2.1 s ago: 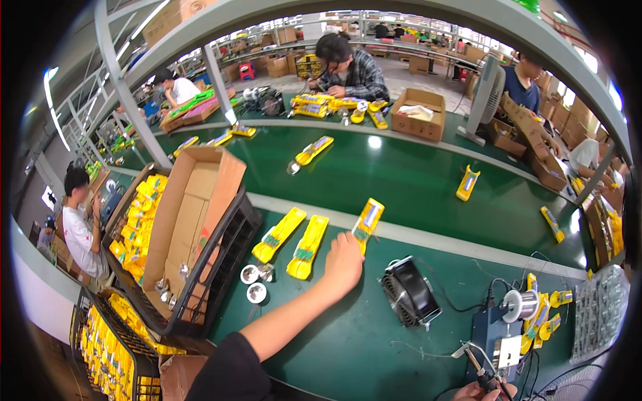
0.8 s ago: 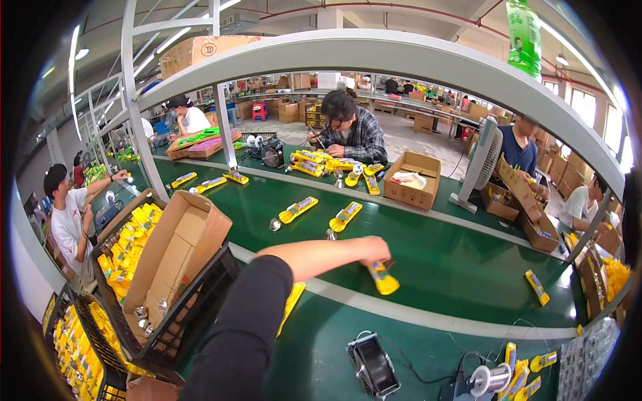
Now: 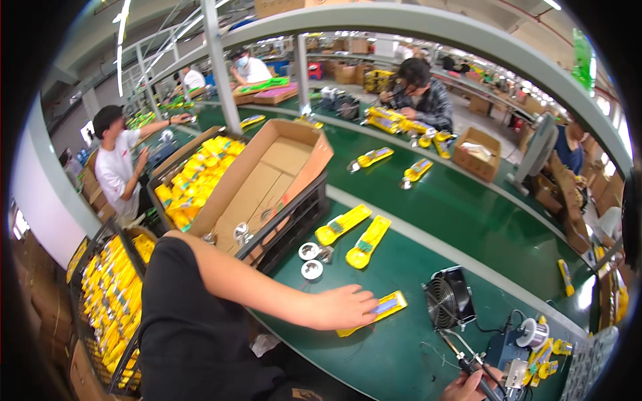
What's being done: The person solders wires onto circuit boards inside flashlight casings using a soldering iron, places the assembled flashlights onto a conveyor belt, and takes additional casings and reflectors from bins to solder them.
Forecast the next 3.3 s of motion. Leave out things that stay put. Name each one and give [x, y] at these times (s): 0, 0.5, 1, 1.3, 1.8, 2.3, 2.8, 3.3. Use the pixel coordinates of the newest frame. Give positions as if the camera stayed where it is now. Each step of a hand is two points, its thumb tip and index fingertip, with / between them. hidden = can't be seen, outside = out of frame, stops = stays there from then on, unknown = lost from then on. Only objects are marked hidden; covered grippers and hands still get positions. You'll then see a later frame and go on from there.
silver reflector with wires: [308, 251] [309, 251] [310, 249] [313, 250] [312, 305] [318, 307] [316, 313] hidden
soldering iron: [475, 375] [452, 351] [456, 349] [453, 349] [451, 351] [455, 352] [455, 352] [416, 329]
left hand: [352, 321]/[369, 317] [313, 254]/[311, 248] [319, 245]/[318, 242] [315, 240]/[316, 240] [318, 294]/[318, 294] [328, 304]/[328, 294] [331, 307]/[331, 303] [344, 319]/[345, 314]
right hand: [481, 371]/[484, 366] [462, 350]/[463, 349] [463, 346]/[465, 346] [460, 348]/[462, 350] [461, 349]/[463, 354] [462, 347]/[465, 351] [463, 346]/[466, 352] [417, 326]/[432, 331]

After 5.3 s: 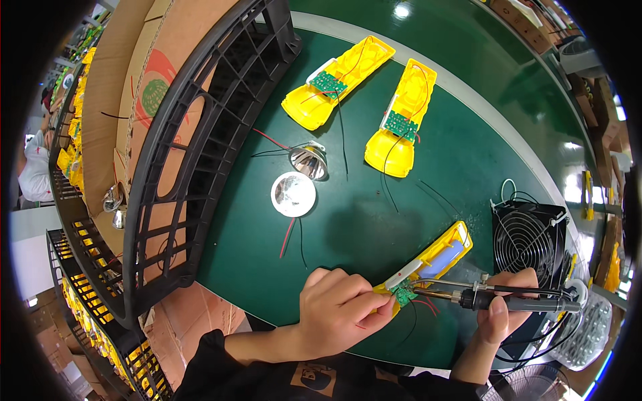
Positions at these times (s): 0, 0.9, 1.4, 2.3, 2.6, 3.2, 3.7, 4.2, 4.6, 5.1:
soldering iron: [491, 301] [494, 303] [507, 303] [521, 333] [520, 327] [491, 320] [484, 316] [481, 316] [480, 317] [486, 312]
right hand: [495, 302]/[509, 289] [502, 304]/[511, 291] [520, 307]/[525, 296] [532, 335]/[534, 330] [526, 329]/[531, 329] [503, 327]/[513, 312] [491, 320]/[503, 308] [486, 320]/[501, 307] [486, 321]/[501, 308] [494, 319]/[503, 305]

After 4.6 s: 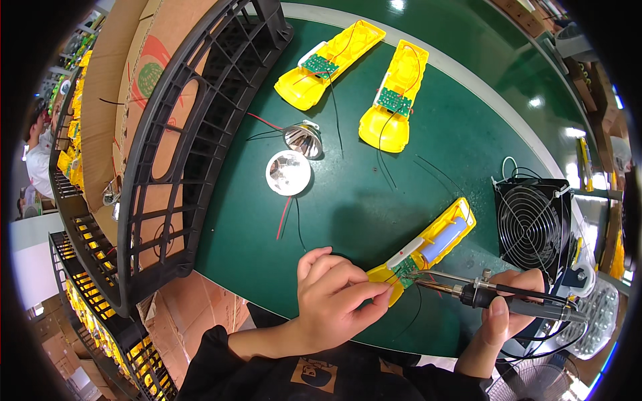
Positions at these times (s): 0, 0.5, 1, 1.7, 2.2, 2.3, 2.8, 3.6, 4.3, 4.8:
soldering iron: [488, 297] [493, 292] [490, 291] [486, 289] [488, 291] [487, 291] [485, 291] [494, 294] [527, 307] [544, 334]
right hand: [495, 300]/[509, 287] [503, 298]/[511, 284] [498, 294]/[509, 283] [494, 292]/[506, 280] [495, 297]/[506, 282] [494, 298]/[504, 282] [494, 297]/[503, 282] [504, 299]/[511, 284] [539, 315]/[542, 303] [551, 342]/[553, 335]

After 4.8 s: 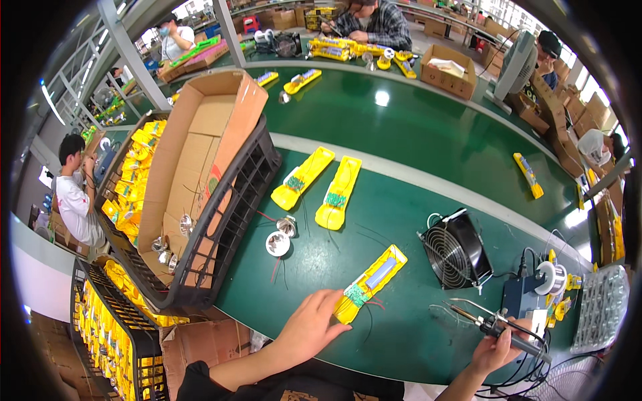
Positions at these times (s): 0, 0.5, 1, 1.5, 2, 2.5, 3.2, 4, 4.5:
yellow flashlight casing with battery: [369, 284] [392, 157] [386, 104] stops
yellow flashlight casing with battery: [528, 174] [528, 174] [528, 174] [519, 169] [397, 199] [366, 295] [369, 284] stops
silver reflector with wires: [287, 227] [287, 227] [287, 227] [287, 227] [287, 227] [287, 227] [287, 227] [297, 229] [287, 261]
soldering iron: [499, 330] [530, 345] [512, 330] hidden hidden hidden [483, 313] [485, 315] [486, 317]
left hand: [348, 326]/[342, 291] [400, 187]/[389, 167] [492, 175]/[497, 158] [513, 182]/[507, 178] [371, 217]/[368, 215] [332, 309]/[331, 305] [318, 293]/[319, 290] [284, 210]/[271, 214] [290, 234]/[293, 228]
right hand: [508, 333]/[513, 329] [540, 346]/[532, 341] [529, 347]/[531, 344] [532, 331]/[535, 330] [528, 328]/[532, 325] [516, 321]/[520, 317] [507, 324]/[511, 323] [504, 323]/[516, 319] [507, 325]/[511, 322]

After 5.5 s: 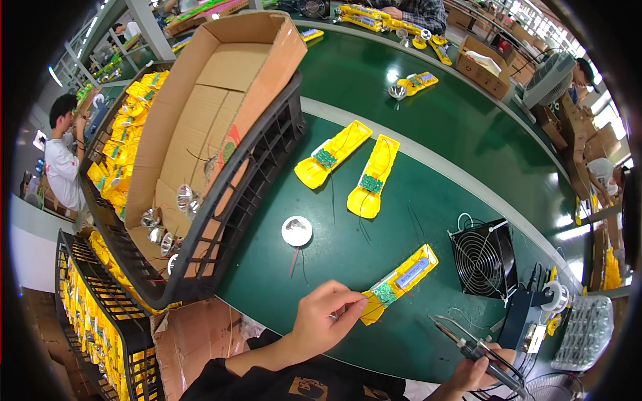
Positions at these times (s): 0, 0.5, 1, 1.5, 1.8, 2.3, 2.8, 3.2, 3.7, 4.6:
soldering iron: [478, 355] [462, 356] [439, 344] [434, 338] [432, 337] [432, 339] [430, 338] [431, 339] [461, 359] [473, 362]
right hand: [485, 356]/[491, 353] [467, 360]/[472, 358] [435, 349]/[450, 345] [433, 343]/[447, 341] [430, 341]/[445, 339] [431, 344]/[445, 342] [429, 344]/[445, 343] [428, 347]/[444, 344] [468, 364]/[470, 362] [483, 363]/[481, 365]

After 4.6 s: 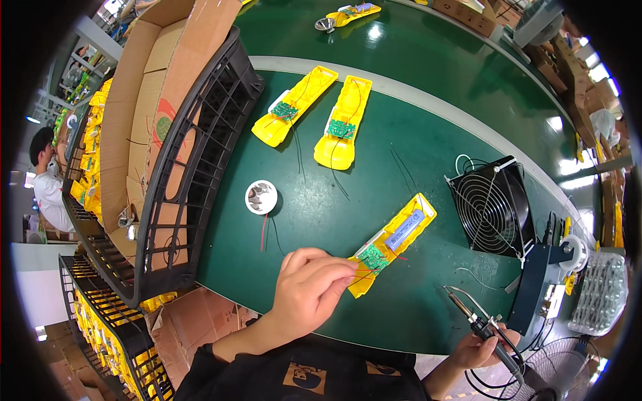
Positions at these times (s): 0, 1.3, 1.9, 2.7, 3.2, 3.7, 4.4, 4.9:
yellow flashlight casing with battery: [389, 246] [389, 246] [389, 246] [389, 246] [386, 245] [415, 184] [414, 22] [421, 14]
soldering iron: [488, 334] [443, 315] [443, 315] [442, 314] [458, 327] [501, 347] [494, 331] [488, 318]
left hand: [346, 278]/[349, 273] [356, 280]/[349, 279] [355, 281]/[348, 279] [355, 281]/[348, 279] [349, 287]/[344, 285] [392, 243]/[382, 205] [424, 43]/[405, 31] [360, 160]/[339, 126]
right hand: [498, 337]/[496, 337] [444, 324]/[465, 315] unknown

